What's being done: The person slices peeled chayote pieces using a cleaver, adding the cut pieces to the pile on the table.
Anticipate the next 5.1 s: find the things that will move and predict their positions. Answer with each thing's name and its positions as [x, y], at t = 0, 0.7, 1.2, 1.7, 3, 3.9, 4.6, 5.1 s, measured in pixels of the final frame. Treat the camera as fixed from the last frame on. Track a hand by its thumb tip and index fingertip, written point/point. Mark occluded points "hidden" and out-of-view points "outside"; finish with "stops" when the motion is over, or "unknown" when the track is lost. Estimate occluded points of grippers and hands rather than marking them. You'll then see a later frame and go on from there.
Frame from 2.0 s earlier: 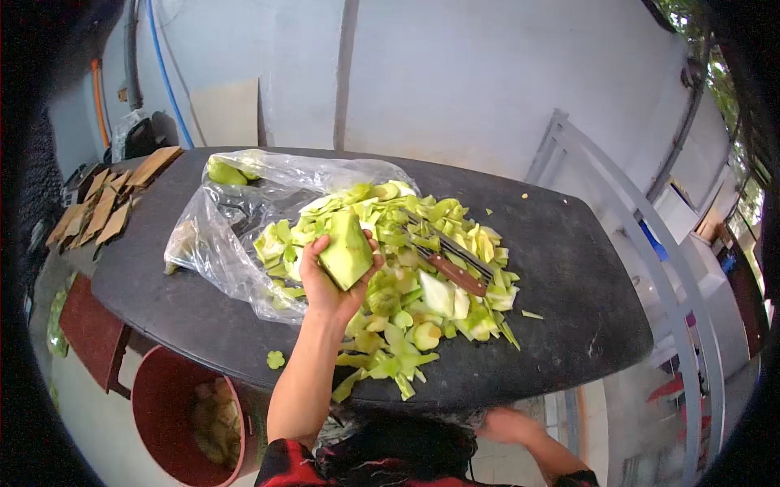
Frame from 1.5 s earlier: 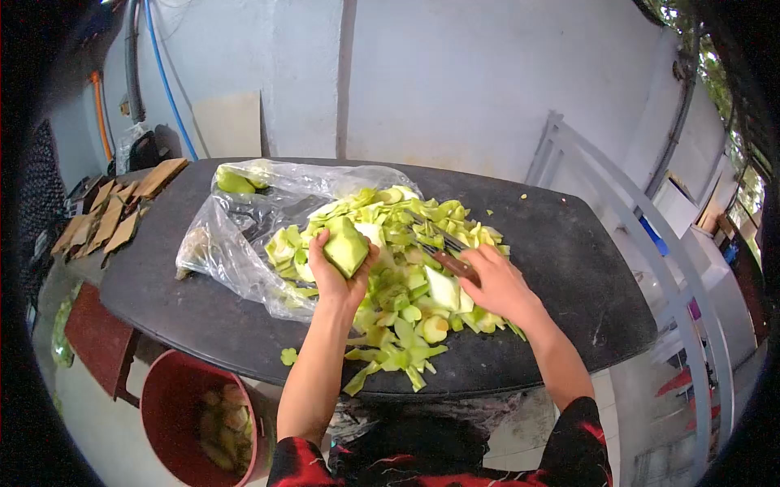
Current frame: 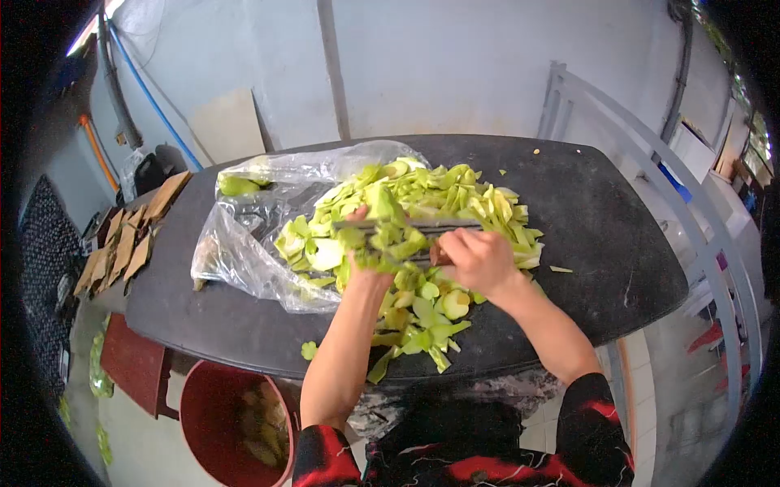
peeled green chayote piece: [383, 213] [383, 228] [382, 231] [382, 235] [376, 208] [389, 243] [380, 203] [386, 216]
cleaver with wooden handle: [408, 241] [425, 211] [407, 238] [419, 225] [409, 245] [416, 225] [410, 237] [397, 254]
right hand: [445, 252]/[452, 248] [459, 221]/[465, 218] [446, 243]/[450, 240] [450, 243]/[456, 239] [440, 250]/[449, 249] [449, 239]/[454, 235] [440, 243]/[447, 239] [429, 262]/[437, 255]

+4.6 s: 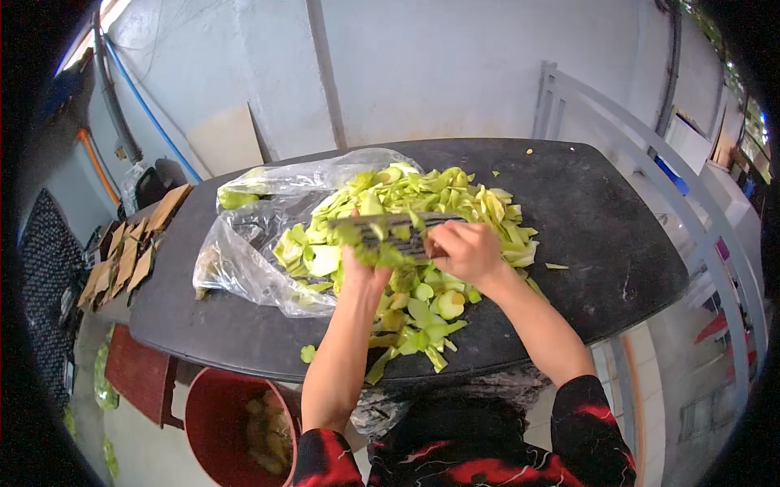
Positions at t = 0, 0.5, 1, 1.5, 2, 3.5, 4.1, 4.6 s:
peeled green chayote piece: [372, 208] [377, 220] [374, 242] [374, 231] [373, 229] [376, 237] [366, 227] [374, 222]
cleaver with wooden handle: [400, 239] [386, 255] [406, 227] [411, 212] [385, 267] [418, 219] [388, 264] [401, 240]
right hand: [431, 244]/[437, 240] [420, 262]/[427, 255] [441, 241]/[442, 237] [443, 234]/[450, 227] [425, 265]/[428, 263] [443, 236]/[450, 229] [427, 260]/[433, 259] [435, 252]/[441, 248]

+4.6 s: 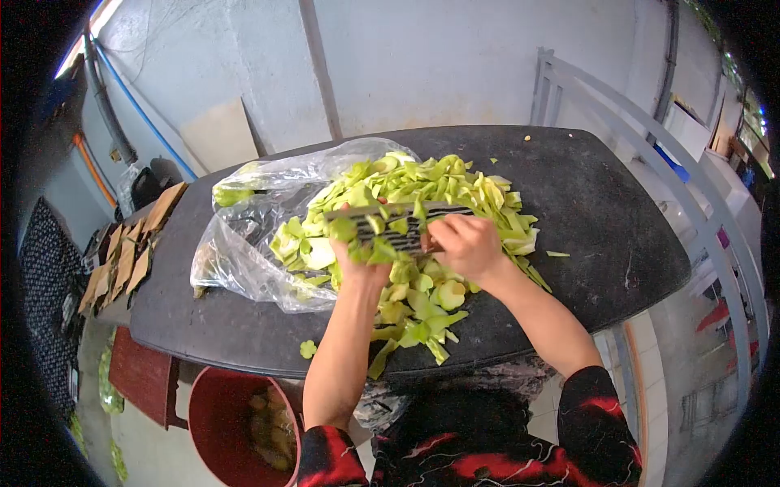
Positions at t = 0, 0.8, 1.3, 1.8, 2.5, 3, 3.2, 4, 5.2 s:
peeled green chayote piece: [370, 212] [384, 204] [378, 206] [374, 208] [378, 204] [379, 228] [377, 206] [375, 216] [378, 223]
cleaver with wooden handle: [399, 230] [393, 242] [404, 228] [391, 245] [401, 237] [418, 204] [395, 244] [384, 259] [429, 196]
left hand: [339, 208]/[368, 197] [357, 211]/[386, 191] [345, 210]/[371, 193] [347, 212]/[376, 195] [352, 209]/[379, 194] [354, 206]/[375, 191] stops
right hand: [434, 242]/[440, 237] [435, 247]/[439, 243] [441, 237]/[449, 233] [432, 248]/[438, 242] [441, 243]/[445, 238] [453, 226]/[455, 218] [441, 248]/[441, 240] [428, 258]/[434, 255] [450, 217]/[458, 208]

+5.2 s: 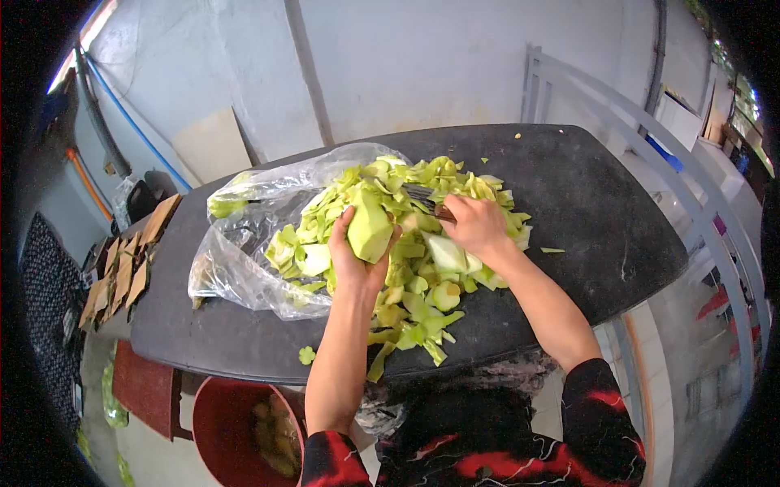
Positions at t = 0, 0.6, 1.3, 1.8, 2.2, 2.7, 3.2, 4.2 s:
cleaver with wooden handle: [419, 198] [383, 252] [409, 208] [386, 247] [405, 216] [417, 204] [434, 197] [438, 200]
left hand: [349, 209]/[367, 197] [345, 212]/[367, 196] [348, 209]/[367, 198] [348, 212]/[372, 201] [349, 212]/[369, 200] [355, 208]/[377, 200] [369, 212]/[365, 199] [402, 243]/[430, 195]
right hand: [441, 218]/[449, 209] [423, 251]/[431, 248] [443, 226]/[450, 219] [428, 255]/[433, 247] [440, 232]/[448, 228] [446, 222]/[454, 216] [454, 212]/[464, 204] [452, 223]/[461, 211]

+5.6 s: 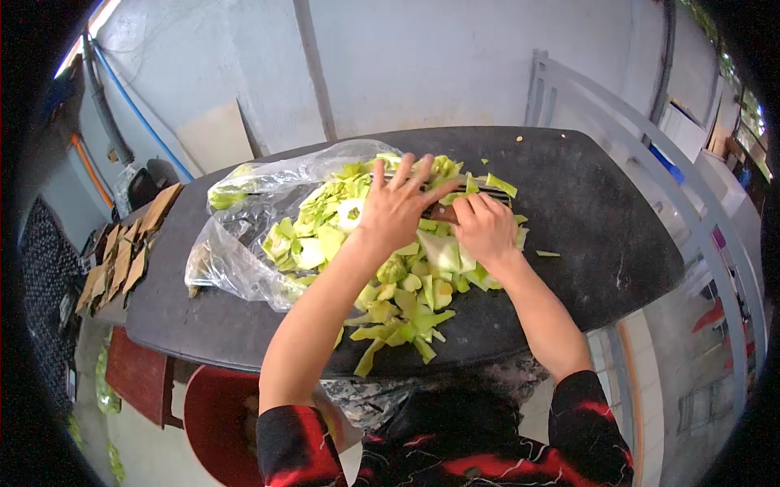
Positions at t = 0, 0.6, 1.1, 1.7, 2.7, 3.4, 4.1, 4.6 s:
peeled green chayote piece: [331, 242] [331, 242] hidden hidden [341, 237] [323, 204] [376, 212] [382, 213]
cleaver with wooden handle: [444, 197] [434, 188] [428, 194] [410, 224] [468, 155] [423, 177] [396, 222] [404, 220]
left hand: [409, 214]/[458, 184] [382, 229]/[424, 191] [374, 211]/[395, 164] [416, 203]/[457, 188] [355, 251]/[336, 219] [301, 189]/[318, 185] [354, 189]/[365, 178] [362, 187]/[370, 180]
right hand: [458, 217]/[462, 208] [462, 212]/[468, 203] [463, 213]/[465, 209] [438, 234]/[441, 233] [470, 182]/[480, 190] [432, 212]/[442, 212] [412, 254]/[429, 243] [419, 252]/[432, 243]

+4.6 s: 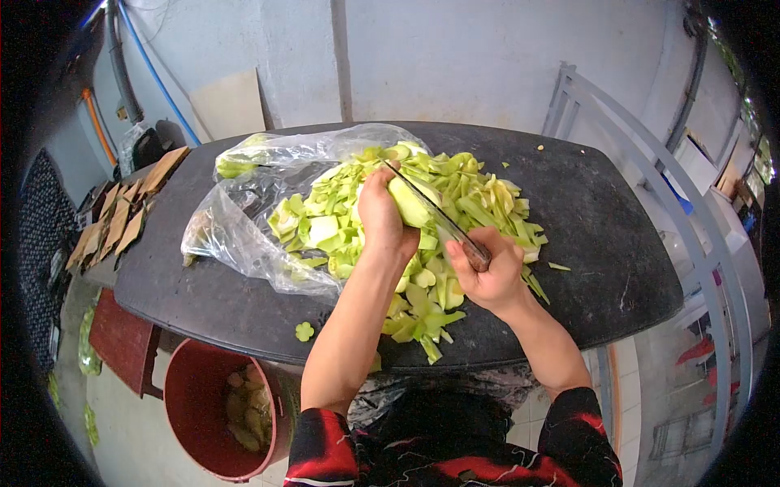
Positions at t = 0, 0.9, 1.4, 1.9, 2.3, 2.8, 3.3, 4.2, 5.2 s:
peeled green chayote piece: [412, 202] [431, 210] [431, 210] [430, 213] [431, 214] [433, 211] [432, 209] [400, 213] [322, 217]
cleaver with wooden handle: [438, 213] [473, 167] [478, 169] [473, 171] [468, 176] [461, 176] [455, 179] [415, 187] [356, 174]
left hand: [392, 172]/[401, 166] [425, 208]/[435, 182] [444, 226]/[438, 183] [444, 237]/[437, 183] [446, 237]/[439, 184] [445, 224]/[440, 181] [426, 204]/[425, 169] [383, 170]/[394, 182] [266, 205]/[264, 203]
right hand: [448, 249]/[464, 241] [479, 213]/[485, 236] [473, 222]/[478, 232] [465, 233]/[478, 252] [464, 239]/[473, 252] [457, 239]/[464, 251] [456, 226]/[464, 242] [409, 205]/[424, 217] [344, 185]/[351, 189]

